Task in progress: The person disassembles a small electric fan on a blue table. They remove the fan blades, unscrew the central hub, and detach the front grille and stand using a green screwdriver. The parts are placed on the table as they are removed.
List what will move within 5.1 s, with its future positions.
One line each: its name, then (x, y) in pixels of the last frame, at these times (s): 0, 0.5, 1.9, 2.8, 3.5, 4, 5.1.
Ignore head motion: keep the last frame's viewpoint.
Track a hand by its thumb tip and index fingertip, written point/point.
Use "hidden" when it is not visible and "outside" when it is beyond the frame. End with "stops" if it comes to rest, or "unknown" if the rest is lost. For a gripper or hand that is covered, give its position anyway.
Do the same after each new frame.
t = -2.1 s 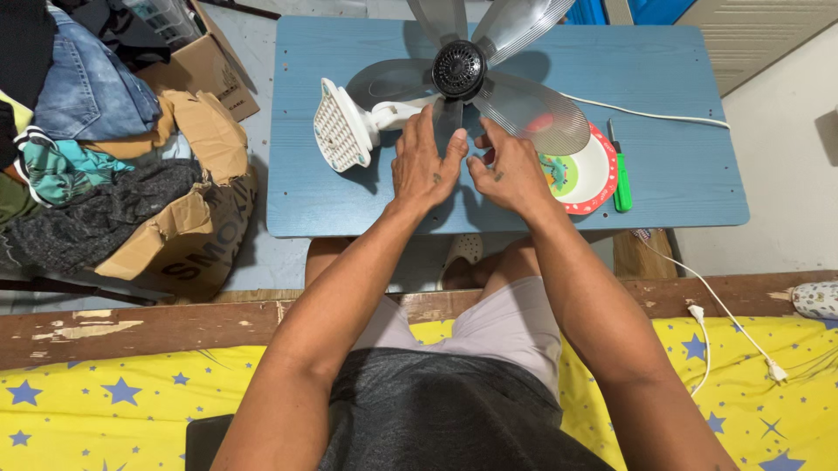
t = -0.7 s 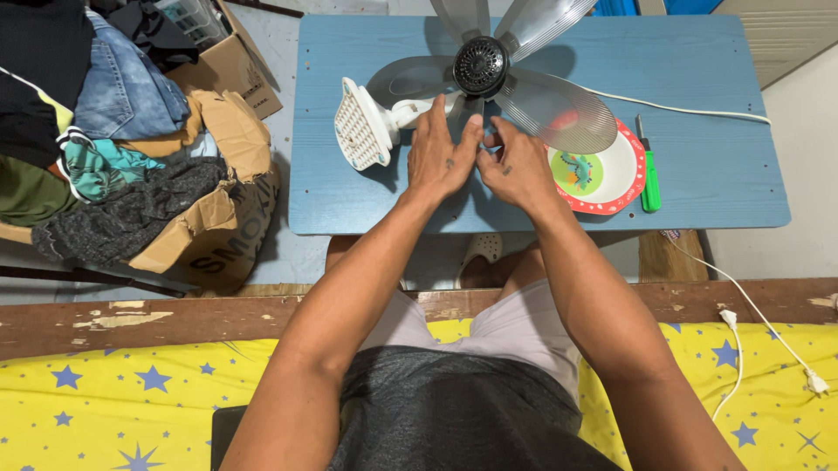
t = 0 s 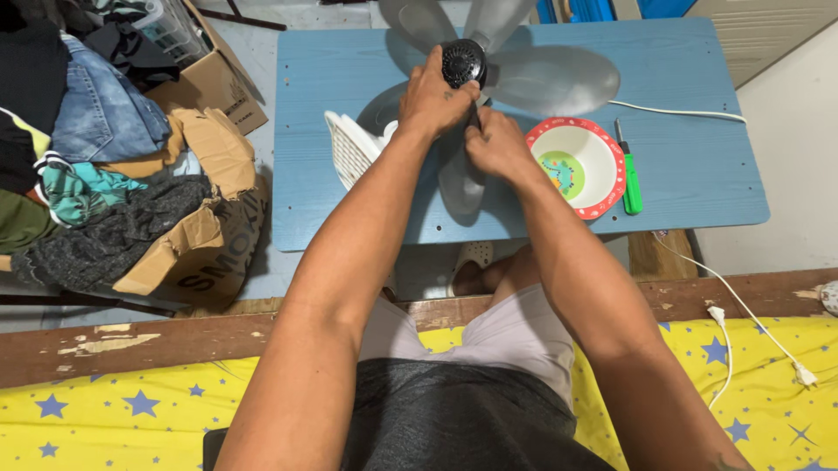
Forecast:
white clip fan body with black hub: (416, 118) (431, 115) (441, 126) (441, 118) (437, 112) (436, 114) (409, 123)
translucent gray fan blade: (462, 170) (473, 151) (489, 143) (498, 159) (471, 164) (499, 139) (484, 163)
translucent gray fan blade: (557, 79) (561, 50) (567, 32) (550, 27) (535, 24) (538, 30) (554, 61)
translucent gray fan blade: (498, 17) (488, 9) outside outside outside outside (477, 5)
translucent gray fan blade: (416, 20) (412, 20) (411, 38) (398, 30) (391, 25) (392, 24) (403, 21)
red-rimmed dinosaur bowl: (575, 169) (575, 169) (575, 169) (575, 169) (575, 169) (601, 141) (597, 146)
left hand: (475, 90)/(432, 43) (489, 73)/(449, 40) (448, 89)/(499, 54) (443, 82)/(475, 51) (447, 90)/(454, 18) (445, 88)/(455, 18) (482, 89)/outside
right hand: (472, 130)/(475, 129) (468, 110)/(478, 106) (477, 102)/(489, 106) (492, 121)/(500, 127) (482, 142)/(491, 121) (508, 126)/(514, 108) (618, 121)/(619, 118)

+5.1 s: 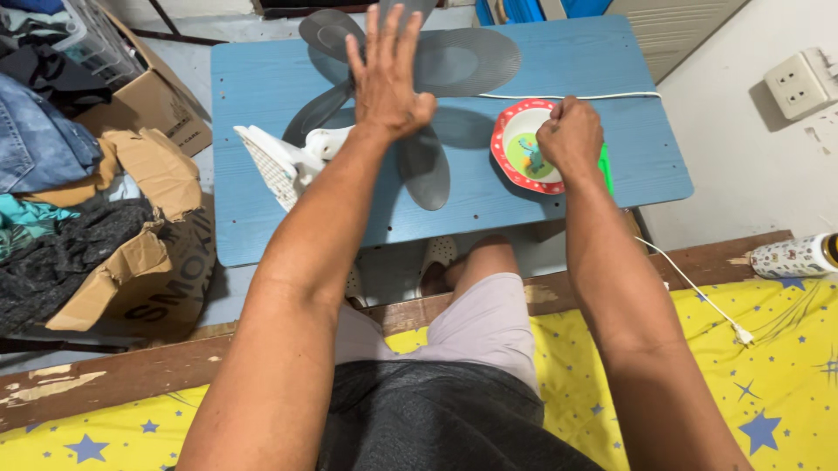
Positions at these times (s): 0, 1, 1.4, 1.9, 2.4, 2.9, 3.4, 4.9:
white clip fan body with black hub: (351, 136) (351, 136) (351, 136) (379, 139) (382, 129) (371, 126) (368, 131) (369, 136)
translucent gray fan blade: (469, 62) (469, 62) (469, 62) (475, 87) (470, 87) (432, 127) (418, 138) (407, 154)
translucent gray fan blade: (403, 10) (403, 10) (414, 24) (425, 38) (422, 29) (441, 25) (446, 25) (467, 32)
translucent gray fan blade: (329, 31) (329, 31) (329, 31) (348, 45) (350, 32) (361, 25) (373, 18) (391, 8)
translucent gray fan blade: (316, 115) (316, 115) (316, 115) (314, 122) (307, 109) (299, 77) (297, 75) (306, 65)
green-handled screwdriver: (606, 165) (612, 136) (469, 138) (449, 133) (423, 174) stops
left hand: (421, 99)/(413, 12) (545, 156)/(584, 112) (441, 56)/(427, 22) (404, 121)/(390, 38) (390, 102)/(397, 39) (393, 76)/(380, 23) (397, 70)/(371, 50) (400, 78)/(379, 44)
right hand: (557, 121)/(558, 119) (603, 146)/(614, 148) (474, 151)/(483, 137) (460, 150)/(473, 126) (424, 121)/(426, 109) (416, 92)/(430, 99) (402, 104)/(421, 107) (397, 106)/(409, 108)

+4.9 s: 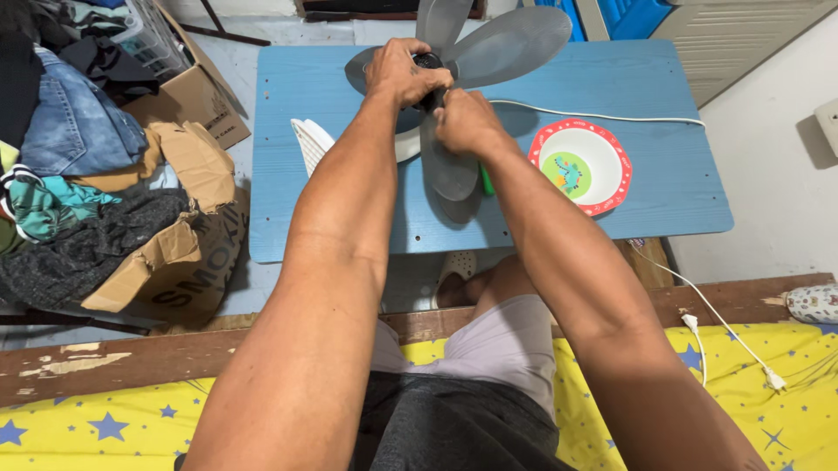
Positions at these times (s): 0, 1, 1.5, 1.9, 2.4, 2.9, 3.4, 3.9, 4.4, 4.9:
white clip fan body with black hub: (409, 139) (413, 142) (414, 136) (402, 132) (396, 121) (399, 124) (398, 129) (397, 128) (396, 133) (398, 137)
translucent gray fan blade: (450, 157) (469, 155) (472, 140) (454, 145) (480, 151) (459, 169) (452, 194) stops
translucent gray fan blade: (513, 47) (520, 44) (520, 38) (515, 42) (490, 28) (488, 37) (492, 88) (452, 144) (445, 157) (452, 156)
translucent gray fan blade: (444, 20) (450, 21) (448, 16) (442, 16) (421, 8) (421, 14) (465, 15) (496, 39) (498, 51) (503, 50)
translucent gray fan blade: (361, 67) (365, 72) (368, 79) (360, 75) (342, 70) (344, 73) (377, 33) (424, 14) (430, 15) (434, 22)
left hand: (445, 86)/(427, 53) (450, 83)/(438, 54) (439, 106)/(462, 48) (438, 111)/(449, 51) (425, 103)/(427, 36) (420, 112)/(408, 52) (415, 112)/(425, 52) (437, 79)/(388, 54) (445, 72)/(425, 82) (440, 94)/(410, 94)
right hand: (439, 112)/(449, 115) (457, 114)/(467, 117) (452, 103)/(462, 117) (437, 106)/(450, 108) (474, 117)/(483, 122) (470, 151)/(478, 132) (457, 82)/(465, 59) (444, 116)/(438, 116) (426, 121)/(438, 113) (429, 116)/(445, 114)

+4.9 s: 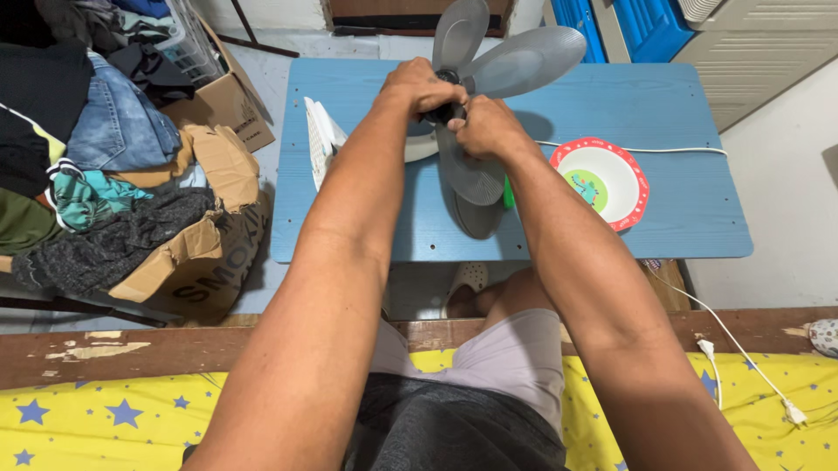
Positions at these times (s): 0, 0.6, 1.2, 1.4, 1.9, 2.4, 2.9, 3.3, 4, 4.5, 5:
translucent gray fan blade: (471, 165) (460, 165) (456, 174) (464, 172) (462, 194) (480, 183) (481, 204) stops
translucent gray fan blade: (526, 62) (529, 64) (532, 74) (533, 70) (500, 48) (516, 62) (478, 128) (472, 157) (459, 167) (463, 193) (475, 178)
translucent gray fan blade: (460, 33) (464, 29) (469, 29) (470, 31) (433, 20) (455, 23) (496, 29) (521, 47) (516, 58) (492, 50) (500, 69)
left hand: (461, 102)/(432, 101) (459, 102)/(435, 94) (461, 100)/(437, 93) (458, 103)/(438, 94) (441, 89)/(418, 85) (448, 96)/(426, 77) (439, 110)/(437, 60) (457, 90)/(428, 63) (450, 97)/(428, 90) (437, 94)/(416, 73) (439, 101)/(421, 55)
right hand: (449, 124)/(465, 123) (448, 127)/(463, 125) (450, 132)/(464, 133) (453, 133)/(466, 137) (449, 150)/(461, 154) (493, 160)/(497, 143) (475, 96)/(479, 83) (460, 124)/(463, 118) (445, 129)/(457, 129) (444, 151)/(455, 150) (486, 156)/(500, 131)

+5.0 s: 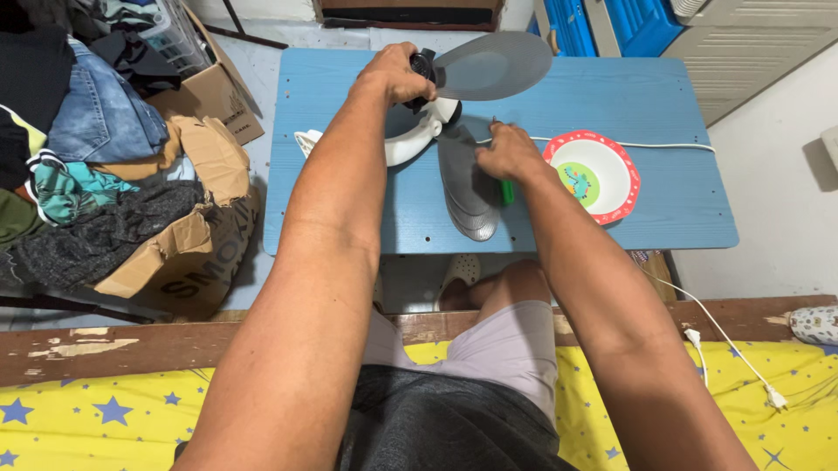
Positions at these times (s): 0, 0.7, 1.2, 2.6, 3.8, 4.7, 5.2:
translucent gray fan blade: (473, 200) (473, 200) (473, 200) (473, 200) (473, 200) (490, 200) (503, 195)
translucent gray fan blade: (471, 194) (471, 194) (471, 194) (471, 194) (471, 194) (488, 195) (503, 191)
translucent gray fan blade: (471, 188) (471, 188) (471, 188) (471, 188) (471, 188) (488, 192) (503, 189)
translucent gray fan blade: (469, 174) (474, 192) (474, 192) (474, 192) (474, 192) (487, 189) (502, 187)
translucent gray fan blade: (494, 65) (464, 150) (461, 162) (471, 181) (472, 181) (486, 185) (502, 185)
green-handled screwdriver: (507, 184) (507, 184) (507, 184) (507, 184) (505, 167) (514, 184) (504, 138)
left hand: (433, 97)/(414, 51) (423, 107)/(427, 50) (448, 99)/(421, 84) (436, 98)/(406, 62) (429, 133)/(428, 118) (476, 179)/(460, 169) (484, 169)/(466, 149)
right hand: (479, 152)/(493, 128) (454, 125)/(461, 120) (442, 126)/(455, 127) (481, 164)/(490, 148) (505, 153)/(510, 143) (493, 161)/(506, 147) (501, 152)/(506, 139)

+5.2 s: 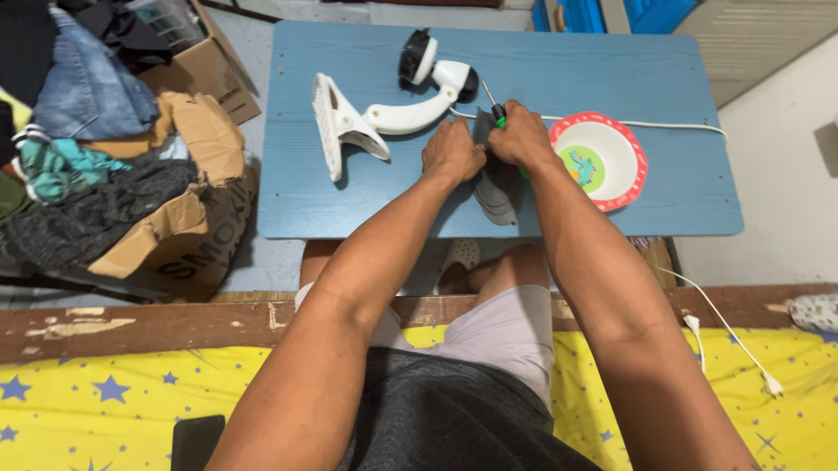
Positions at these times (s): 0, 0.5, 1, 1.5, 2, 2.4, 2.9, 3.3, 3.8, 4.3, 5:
white clip fan body with black hub: (412, 115) (400, 114) (394, 112) (394, 112) (400, 108) (403, 103) (396, 93) (405, 86) (407, 91) (417, 92) (387, 88)
green-handled screwdriver: (500, 119) (505, 105) (482, 96) (483, 76) (491, 84) (474, 83) (476, 65) (505, 20) (507, 12) (531, 9) (468, 91)
left hand: (480, 150)/(462, 130) (413, 132)/(412, 106) (406, 127)/(407, 109) (433, 128)/(424, 106) (497, 153)/(476, 149) (438, 125)/(422, 101) (427, 110)/(415, 92) (415, 84)/(416, 89) (427, 89)/(423, 91) (432, 111)/(431, 66) (417, 84)/(413, 82)
right hand: (498, 132)/(504, 119) (499, 116)/(515, 101) (479, 110)/(487, 86) (493, 89)/(495, 70) (495, 100)/(506, 83) (481, 80)/(492, 72) (488, 64)/(498, 74) (474, 34)/(485, 60) (452, 22)/(481, 30) (487, 5)/(487, 18) (476, 97)/(477, 90)

